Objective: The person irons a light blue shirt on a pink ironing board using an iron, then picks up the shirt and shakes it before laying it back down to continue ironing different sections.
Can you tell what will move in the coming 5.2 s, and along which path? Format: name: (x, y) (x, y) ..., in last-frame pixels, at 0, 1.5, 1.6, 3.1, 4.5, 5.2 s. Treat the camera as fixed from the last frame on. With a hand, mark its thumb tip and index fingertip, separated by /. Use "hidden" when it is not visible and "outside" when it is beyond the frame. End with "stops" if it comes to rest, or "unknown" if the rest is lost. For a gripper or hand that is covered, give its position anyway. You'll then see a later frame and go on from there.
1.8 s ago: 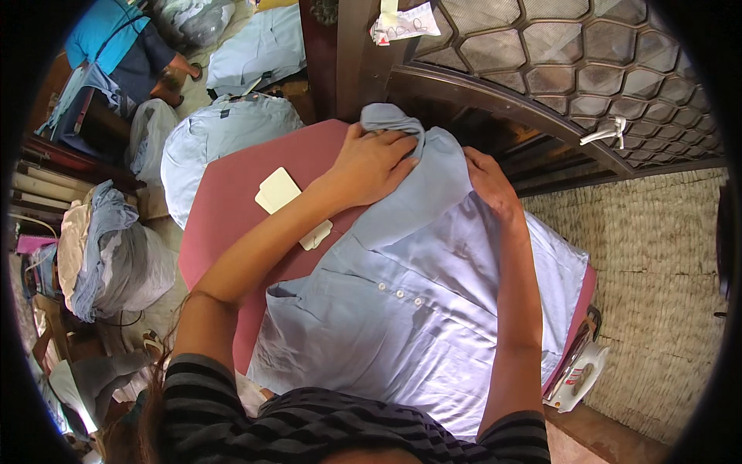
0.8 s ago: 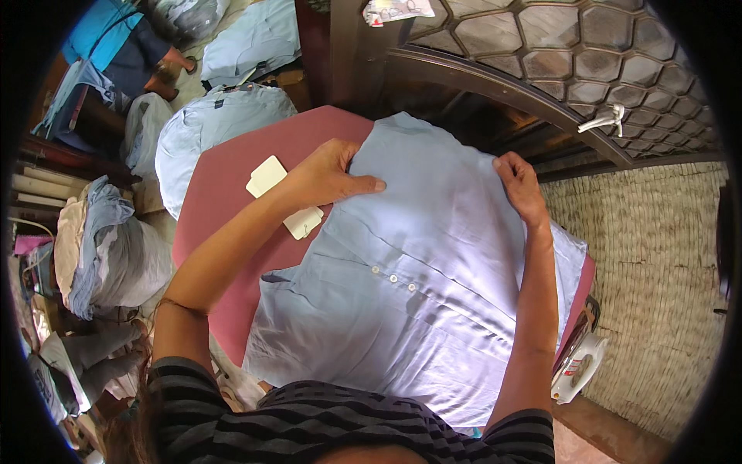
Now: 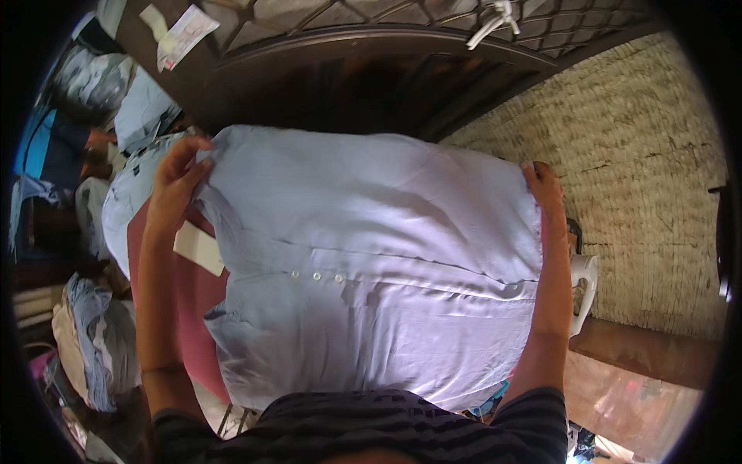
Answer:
light blue buttoned shirt: (377, 276) (318, 306) (314, 308) (283, 322) (330, 318) (306, 327)
cream paper hang tags: (198, 247) (150, 265) (150, 265) (157, 266) stops
left hand: (210, 162)/(212, 147) (193, 282)/(178, 266) (197, 289)/(183, 274) (207, 322)/(203, 307) (298, 301)/(265, 266) (221, 330)/(195, 308)
right hand: (527, 165)/(537, 163) (226, 160)/(214, 152) (223, 166)/(212, 157) (241, 174)/(228, 164) (270, 225)/(258, 219) (226, 256)/(210, 252)

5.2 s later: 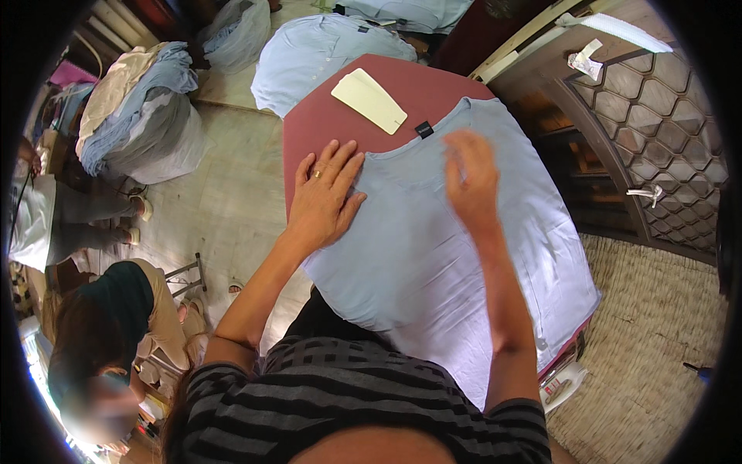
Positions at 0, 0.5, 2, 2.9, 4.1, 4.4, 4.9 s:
light blue buttoned shirt: (458, 249) (471, 261) (473, 251) (480, 276) stops
white electric iron: (561, 383) (561, 383) (561, 383) (549, 383) (555, 383) (546, 387) (554, 387)
left hand: (359, 194)/(361, 158) (331, 219)/(320, 221) (477, 146)/(486, 120) (473, 214)/(483, 181) (500, 315)/(523, 300) (499, 327)/(523, 307) (509, 344)/(531, 328)
right hand: (452, 155)/(447, 141) (380, 188)/(366, 168) (504, 126)/(494, 110) (558, 384)/(560, 381) (557, 390)/(571, 390) (562, 384)/(560, 383) (572, 387)/(579, 388)

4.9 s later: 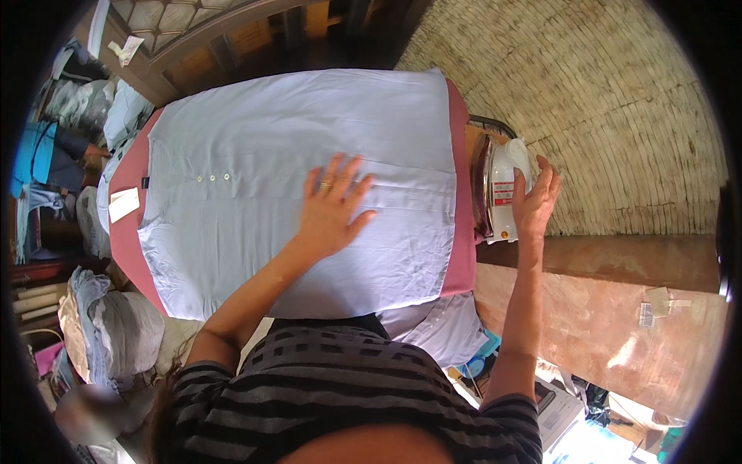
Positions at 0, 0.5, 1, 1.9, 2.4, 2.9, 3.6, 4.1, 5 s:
white electric iron: (504, 190) (504, 190) (496, 185) (461, 235) (457, 213) (454, 172) (409, 228) (391, 226) (383, 231)
left hand: (371, 212)/(370, 178) (396, 203)/(411, 178) (413, 217)/(430, 193) (376, 198)/(375, 163) (372, 200)/(372, 163) (374, 199)/(372, 162) (279, 204)/(255, 171) (270, 201)/(249, 169) (170, 225)/(146, 216)
right hand: (525, 169)/(535, 161) (455, 190)/(452, 185) (500, 194)/(511, 177) (473, 213)/(486, 210) (467, 186)/(478, 184) (455, 141)/(471, 145) (418, 210)/(427, 202) (391, 210)/(409, 209) (382, 230)/(395, 218)

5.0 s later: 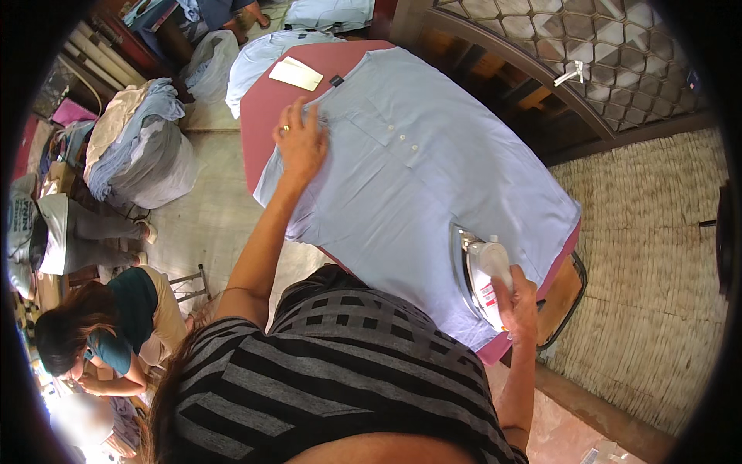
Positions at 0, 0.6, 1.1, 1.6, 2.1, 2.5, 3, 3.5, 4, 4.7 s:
white electric iron: (486, 282) (387, 189) (394, 200) (357, 158) (320, 129) (334, 147) (313, 137) (319, 149) (374, 176) (348, 139)
left hand: (325, 130)/(315, 104) (301, 106)/(292, 110) (302, 105)/(297, 110) (300, 108)/(295, 112) (279, 159)/(271, 169) (276, 156)/(270, 167) (274, 157)/(267, 168) (275, 159)/(268, 166) (314, 116)/(299, 113) (304, 105)/(299, 108)
right hand: (491, 281)/(502, 280) (378, 169)/(397, 178) (386, 177)/(403, 182) (343, 136)/(363, 142) (296, 104)/(318, 106) (306, 122)/(329, 125) (283, 116)/(309, 114) (301, 133)/(320, 132) (369, 161)/(381, 164) (335, 123)/(352, 124)

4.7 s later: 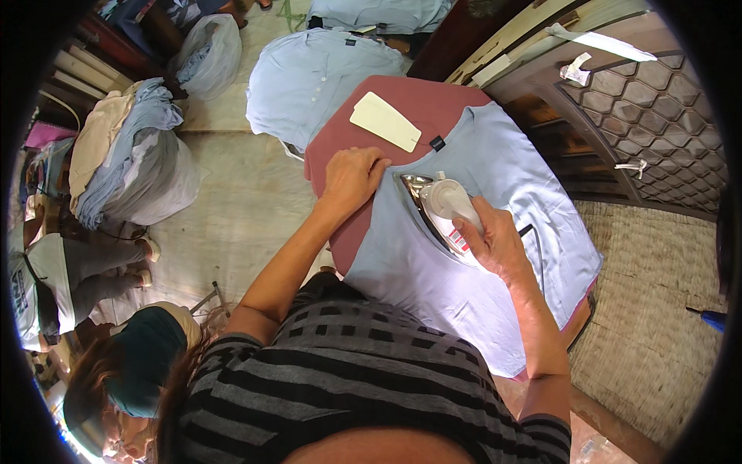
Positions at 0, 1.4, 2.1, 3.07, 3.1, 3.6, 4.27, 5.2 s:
light blue buttoned shirt: (475, 244) (481, 236) (480, 250) (472, 247) (472, 247) (469, 247) (453, 231) (477, 239)
white electric iron: (449, 220) (560, 189) (601, 296) (568, 335) (569, 335) (577, 343) stops
left hand: (388, 162)/(378, 162) (471, 111)/(468, 99) (466, 91)/(458, 75) (566, 288)/(572, 295) (566, 287)/(573, 295) (572, 284)/(578, 291) (583, 305)/(589, 308) (468, 102)/(457, 96)
right hand: (455, 221)/(466, 217) (570, 171)/(570, 177) (618, 280)/(609, 289) (585, 330)/(577, 335) (584, 330)/(577, 336) (530, 345)/(544, 342) (539, 362)/(544, 356) (581, 265)/(588, 255)

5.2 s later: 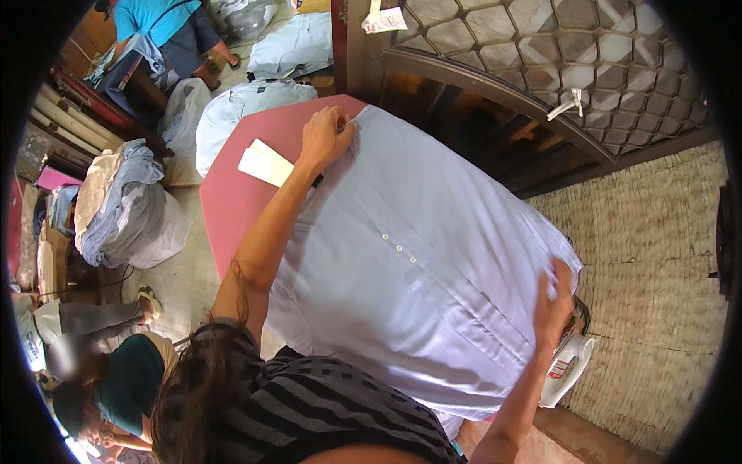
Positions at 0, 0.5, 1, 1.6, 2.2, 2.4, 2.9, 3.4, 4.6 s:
white electric iron: (565, 367) (565, 367) (565, 367) (565, 367) (565, 367) (565, 367) (565, 367) (558, 369) (409, 139)
left hand: (355, 125)/(344, 122) (361, 136)/(355, 125) (355, 139)/(355, 127) (350, 142)/(355, 128) (342, 139)/(346, 132) (344, 135)/(343, 131) (339, 131)/(358, 113) (344, 127)/(361, 107) (348, 141)/(342, 131)
right hand: (544, 276)/(553, 260) (391, 113)/(390, 116) (390, 108)/(392, 106) (387, 104)/(389, 104) (387, 106)/(389, 107) (385, 106)/(388, 107) (467, 172)/(474, 161) (577, 362)/(569, 367) (408, 116)/(429, 121)

